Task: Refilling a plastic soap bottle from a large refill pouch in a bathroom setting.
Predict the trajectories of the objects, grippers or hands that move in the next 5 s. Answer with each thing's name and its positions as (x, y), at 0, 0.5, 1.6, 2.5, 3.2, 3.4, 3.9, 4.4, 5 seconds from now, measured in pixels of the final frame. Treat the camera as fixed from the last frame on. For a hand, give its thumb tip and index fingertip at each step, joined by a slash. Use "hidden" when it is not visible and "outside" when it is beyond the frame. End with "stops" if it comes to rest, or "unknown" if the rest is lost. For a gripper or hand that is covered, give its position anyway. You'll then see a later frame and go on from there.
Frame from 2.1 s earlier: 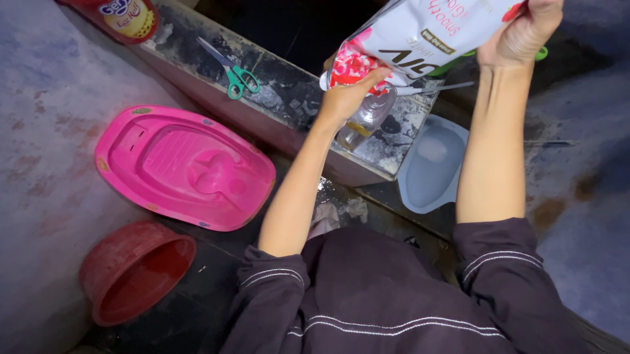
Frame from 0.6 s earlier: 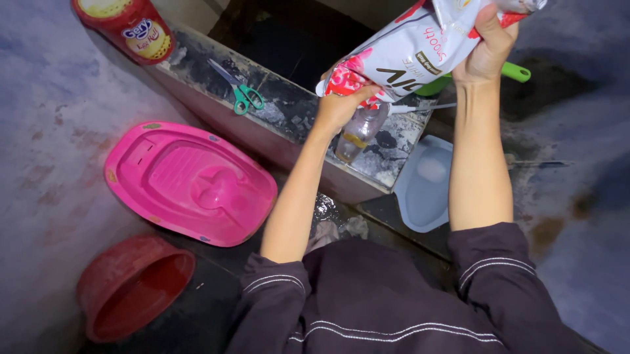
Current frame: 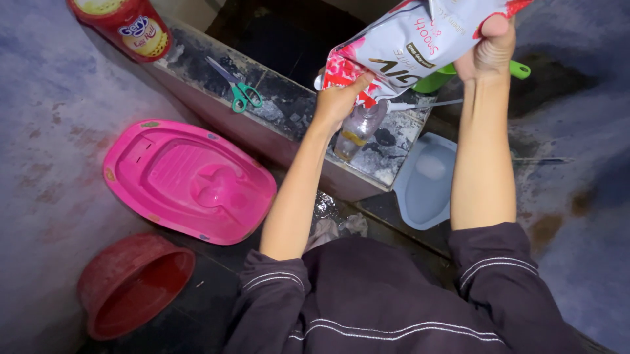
left hand: (370, 75)/(368, 67) (375, 76)/(373, 67) (377, 73)/(373, 62) (378, 70)/(371, 56) stops
right hand: (504, 27)/outside (474, 10)/outside (475, 0)/outside outside outside outside outside outside outside

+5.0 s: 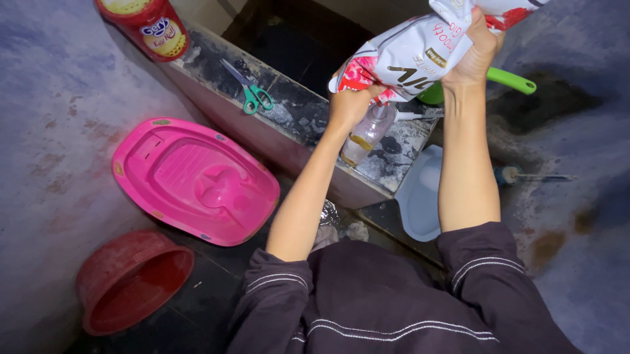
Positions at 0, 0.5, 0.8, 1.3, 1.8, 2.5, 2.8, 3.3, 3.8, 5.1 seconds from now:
white and red soap refill pouch: (424, 51) (422, 52) (422, 53) (421, 53) (417, 55) (420, 55) (416, 52) (411, 50) (407, 49) (417, 42)
left hand: (385, 84)/(378, 70) (384, 84)/(375, 70) (382, 84)/(375, 72) (381, 86)/(375, 74) (377, 85)/(369, 71) (400, 102)/(384, 52) (391, 79)/(381, 64) (386, 70)/(371, 73) (375, 76)/(361, 67) (383, 69)/(382, 71)
right hand: (477, 8)/outside (474, 9)/outside (472, 10)/outside (471, 11)/outside (463, 13)/outside (477, 10)/(460, 0) (469, 19)/outside (457, 20)/outside (440, 27)/outside outside

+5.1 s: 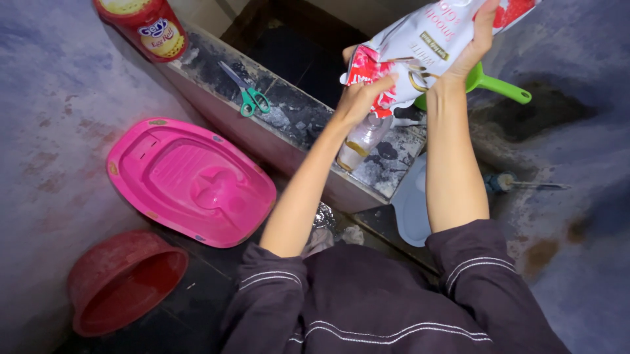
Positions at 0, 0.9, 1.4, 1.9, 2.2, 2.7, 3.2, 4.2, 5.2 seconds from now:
white and red soap refill pouch: (423, 47) (416, 46) (404, 37) (410, 45) (411, 47) (415, 47) (417, 44) (427, 41) (426, 44)
left hand: (389, 72)/(387, 74) (391, 88)/(389, 61) (386, 82)/(386, 68) (396, 82)/(394, 63) (400, 74)/(390, 51) (392, 114)/(391, 43) (386, 105)/(388, 63) (388, 97)/(370, 71) (391, 115)/(367, 76)
right hand: (496, 3)/outside outside (418, 31)/outside (390, 102)/(403, 39) (399, 89)/(404, 58) (396, 87)/(403, 60) (399, 71)/(406, 36) (403, 56)/(432, 24) (391, 60)/(428, 28)

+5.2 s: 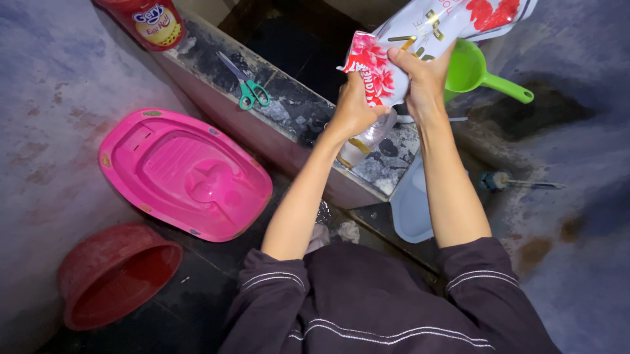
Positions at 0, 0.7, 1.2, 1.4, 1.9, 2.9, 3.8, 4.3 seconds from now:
left hand: (390, 108)/(366, 66) (398, 92)/(388, 66) (385, 77)/(386, 79) (382, 73)/(384, 71) (386, 72)/(386, 70) (405, 90)/(401, 67) (406, 81)/(401, 59) (404, 84)/(397, 61)
right hand: (393, 51)/(432, 18) (395, 60)/(430, 24) (396, 46)/(407, 33) (395, 46)/(412, 32) (400, 50)/(421, 30) (418, 54)/(421, 14) (398, 50)/(407, 30) (397, 49)/(405, 32)

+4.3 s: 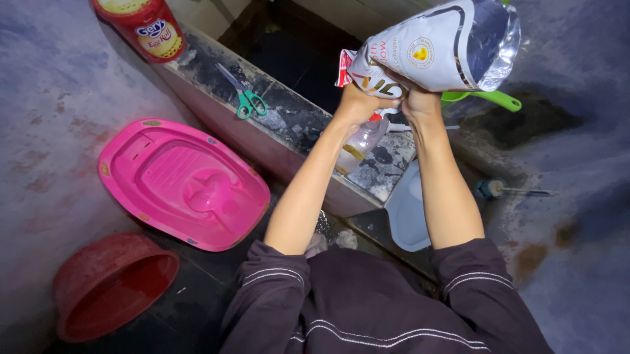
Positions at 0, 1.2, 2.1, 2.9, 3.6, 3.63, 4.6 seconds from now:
white and red soap refill pouch: (423, 54) (426, 51) (427, 54) (430, 49) (272, 120) (263, 123) (216, 160)
left hand: (399, 104)/(392, 82) (392, 107)/(390, 82) (397, 93)/(391, 81) (392, 111)/(390, 76) (255, 137)/(226, 126) (249, 142)/(220, 132) (198, 153)/(176, 148)
right hand: (392, 71)/(400, 55) (388, 74)/(402, 51) (390, 75)/(399, 56) (407, 54)/(408, 38) (282, 99)/(265, 98) (276, 104)/(260, 103) (254, 139)/(262, 153)

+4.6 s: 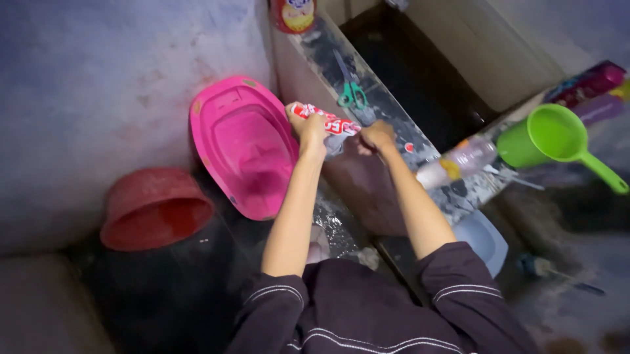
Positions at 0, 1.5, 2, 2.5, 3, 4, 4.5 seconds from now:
white and red soap refill pouch: (330, 128) (412, 108) (417, 113) (412, 106) (410, 108) (409, 116) (423, 118)
green-handled scissors: (349, 84) (445, 130) (476, 124) (473, 117) (434, 144) (426, 142) (428, 140)
left hand: (321, 115)/(304, 102) (413, 83)/(397, 52) (436, 77)/(402, 35) (420, 101)/(435, 104) (418, 95)/(434, 103) (414, 106)/(446, 87) (445, 126)/(465, 105)
right hand: (362, 123)/(361, 139) (413, 141)/(440, 124) (443, 117)/(472, 118) (437, 117)/(468, 116) (406, 171)/(445, 130) (403, 163)/(433, 135) (407, 158)/(435, 133)

